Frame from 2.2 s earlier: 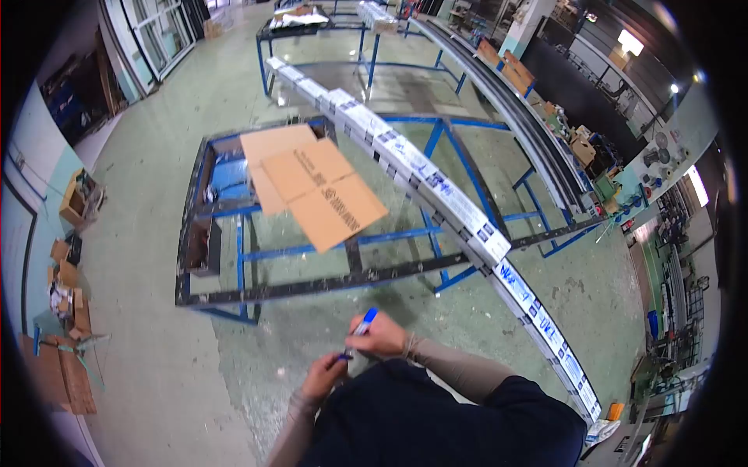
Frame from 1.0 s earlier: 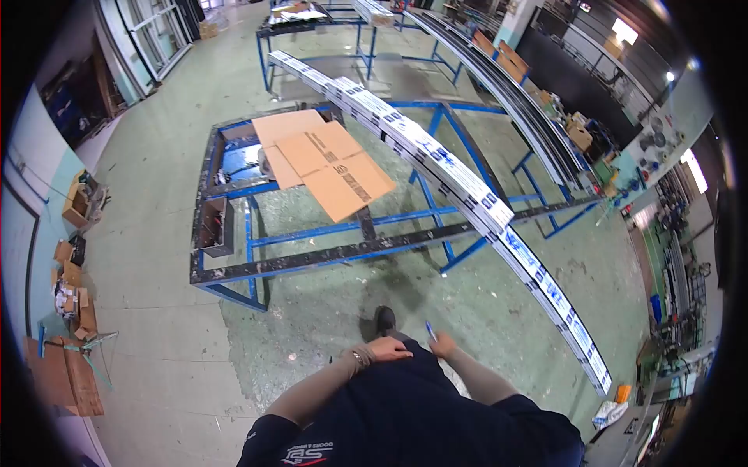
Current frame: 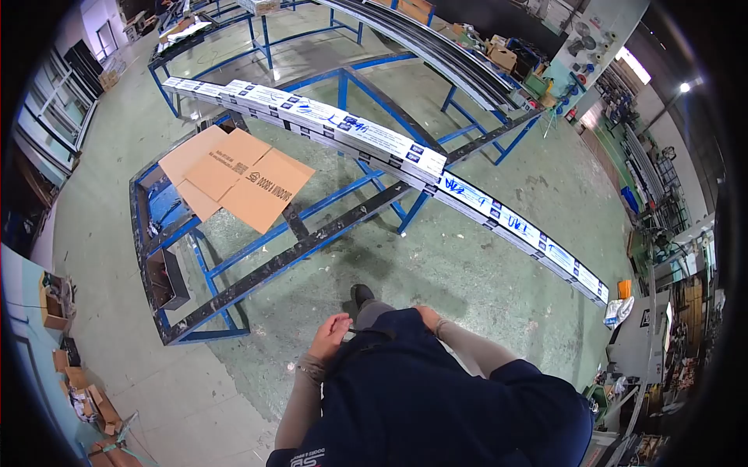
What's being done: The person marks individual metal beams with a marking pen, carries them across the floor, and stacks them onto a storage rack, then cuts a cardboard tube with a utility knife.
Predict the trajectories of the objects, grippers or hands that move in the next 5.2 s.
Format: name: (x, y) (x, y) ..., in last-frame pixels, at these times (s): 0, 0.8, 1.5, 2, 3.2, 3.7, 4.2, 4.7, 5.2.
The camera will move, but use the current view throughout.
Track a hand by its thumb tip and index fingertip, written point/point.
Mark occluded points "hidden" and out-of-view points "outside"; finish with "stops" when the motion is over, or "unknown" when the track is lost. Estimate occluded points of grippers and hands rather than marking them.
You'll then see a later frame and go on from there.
bundle of white film-wrapped metal beams: (354, 132) (339, 121) (330, 131) (234, 218) (67, 288) (53, 213) (53, 167) (68, 122) (81, 96)
left hand: (346, 322)/(348, 316) (337, 113)/(332, 137) (315, 126)/(309, 129) (224, 215)/(236, 203) (68, 298)/(77, 290) (52, 219)/(60, 216) (53, 172)/(58, 171) (67, 125)/(71, 127) (81, 100)/(83, 103)
right hand: (410, 318)/(407, 312) (470, 196)/(471, 203) (482, 218)/(485, 224) (369, 228)/(355, 256) (81, 297)/(89, 301) (61, 213)/(67, 220) (59, 167)/(62, 174) (73, 121)/(75, 127) (86, 97)/(86, 102)

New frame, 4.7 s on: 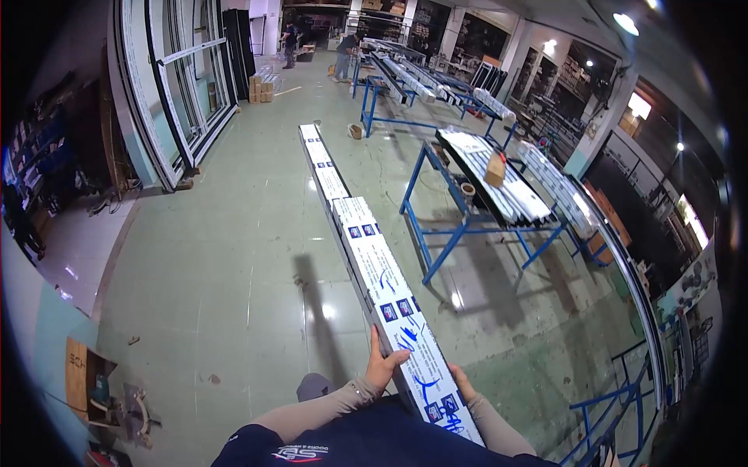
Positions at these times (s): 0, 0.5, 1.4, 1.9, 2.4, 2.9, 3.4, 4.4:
bundle of white film-wrapped metal beams: (406, 334) (354, 182) (342, 97) (343, 80) (342, 71) (341, 66) (341, 59) (336, 59)
left hand: (407, 353)/(376, 328) (348, 185)/(334, 184) (337, 93)/(333, 99) (340, 77)/(336, 81) (340, 68)/(336, 72) (339, 65)/(337, 67) (339, 58)/(338, 59) (334, 55)/(333, 60)
right hand: (448, 362)/(425, 365) (377, 197)/(364, 206) (352, 101)/(347, 107) (350, 81)/(345, 86) (349, 72)/(345, 76) (347, 68)/(344, 70) (346, 59)/(343, 61) (341, 58)/(339, 62)

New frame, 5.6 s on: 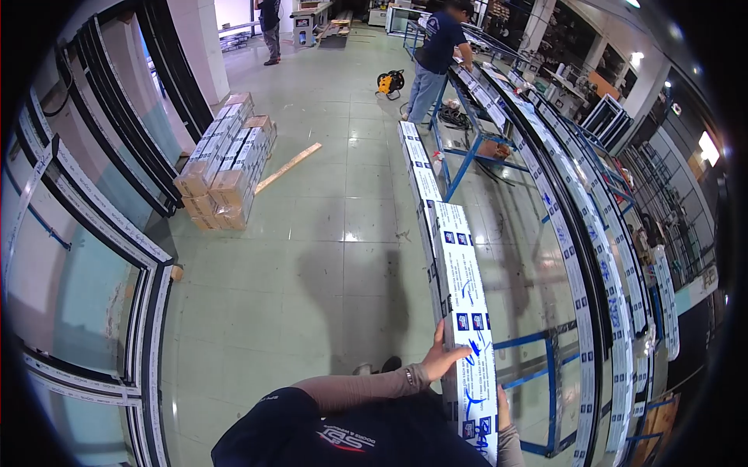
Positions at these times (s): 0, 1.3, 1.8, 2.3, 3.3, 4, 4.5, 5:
bundle of white film-wrapped metal beams: (471, 348) (367, 78) (343, 54) (330, 41) (295, 30) (275, 24) (261, 24) (241, 25)
left hand: (466, 350)/(441, 319) (364, 74)/(353, 83) (340, 52)/(332, 59) (328, 38)/(322, 46) (292, 27)/(289, 33) (273, 22)/(270, 27) (259, 22)/(255, 26) (240, 24)/(235, 28)
right hand: (500, 383)/(477, 379) (383, 79)/(374, 87) (356, 52)/(352, 59) (340, 39)/(336, 43) (301, 28)/(299, 31) (281, 21)/(279, 25) (268, 22)/(266, 26) (247, 23)/(245, 26)

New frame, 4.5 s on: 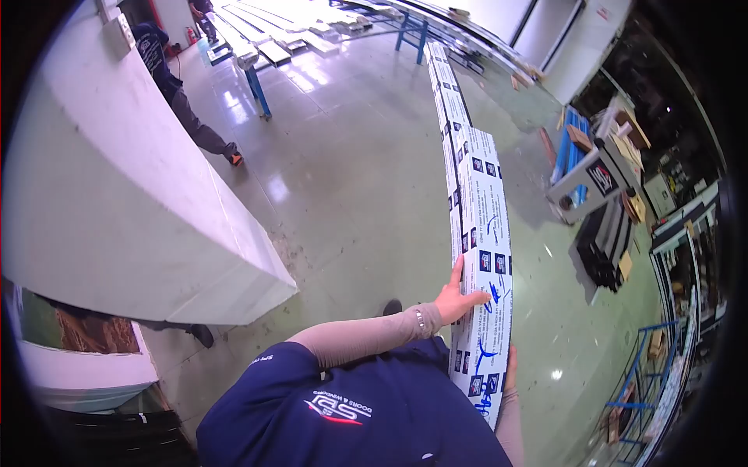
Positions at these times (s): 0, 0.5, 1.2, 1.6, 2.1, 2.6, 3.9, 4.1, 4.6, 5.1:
bundle of white film-wrapped metal beams: (489, 294) (425, 123) (296, 50) (256, 45) (216, 46) (205, 40) (216, 32) (217, 34) stops
left hand: (484, 297)/(455, 259) (410, 104)/(384, 100) (282, 35)/(272, 45) (240, 32)/(233, 42) (202, 37)/(201, 46) (195, 33)/(195, 39) (210, 25)/(210, 29) (212, 26)/(211, 29) (215, 28)/(216, 29) (217, 29)/(219, 32)
right hand: (513, 343)/(491, 332) (454, 135)/(435, 141) (304, 37)/(297, 47) (260, 31)/(256, 41) (216, 35)/(215, 43) (204, 30)/(203, 38) (216, 23)/(215, 28) (219, 25)/(217, 30) (221, 28)/(221, 33) (222, 27)/(223, 33)

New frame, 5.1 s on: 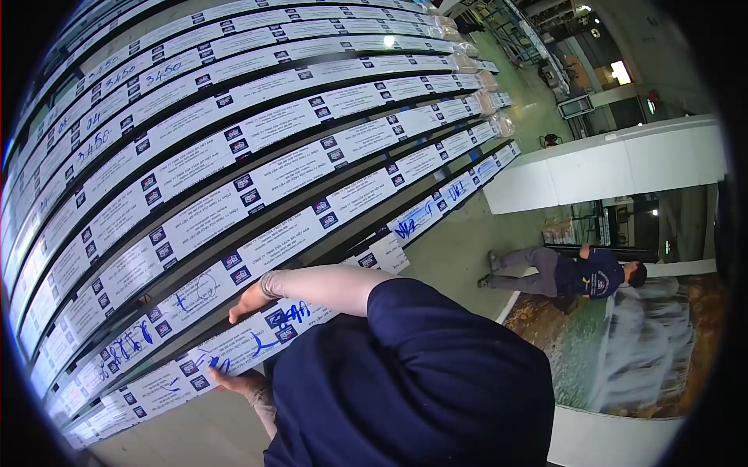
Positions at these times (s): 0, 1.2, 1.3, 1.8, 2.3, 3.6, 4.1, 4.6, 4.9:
left hand: (209, 370)/(209, 354) (212, 362)/(210, 350) (210, 363)/(206, 353) (186, 403)/(178, 366) (178, 400)/(177, 367) (135, 297)/(144, 345) (142, 310)/(129, 345) (249, 275)/(218, 248) (256, 287)/(225, 251)
right hand: (231, 320)/(243, 314) (306, 289)/(302, 253) (302, 289)/(302, 255) (304, 289)/(309, 263) (311, 267)/(318, 244) (389, 167)/(372, 171) (398, 170)/(384, 178) (402, 167)/(384, 173) (393, 165)/(371, 171)

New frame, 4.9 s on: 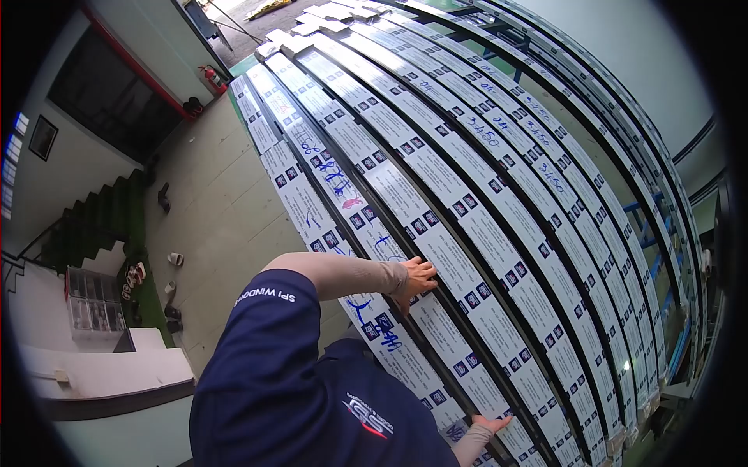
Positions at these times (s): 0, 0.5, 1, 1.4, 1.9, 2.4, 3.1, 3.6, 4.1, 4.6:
black metal beam with white film and blue writing: (411, 292) (415, 292) (408, 293) (408, 289) (409, 294) (409, 294) (414, 301) (416, 302) (432, 316) (418, 291)
left hand: (404, 314)/(432, 284) (420, 312)/(435, 284) (427, 305)/(434, 282) (411, 298)/(427, 274) (408, 296)/(428, 272) (408, 295)/(426, 272) (405, 291)/(428, 274) (404, 292)/(430, 274) (402, 288)/(424, 268) (411, 278)/(428, 264)
right hand: (514, 415)/(506, 397) (510, 425)/(502, 410) (508, 415)/(507, 401) (468, 377)/(498, 367) (466, 385)/(493, 367) (468, 383)/(494, 367) (482, 405)/(505, 394) (488, 412)/(510, 406) (490, 415)/(518, 408) (494, 413)/(521, 414)

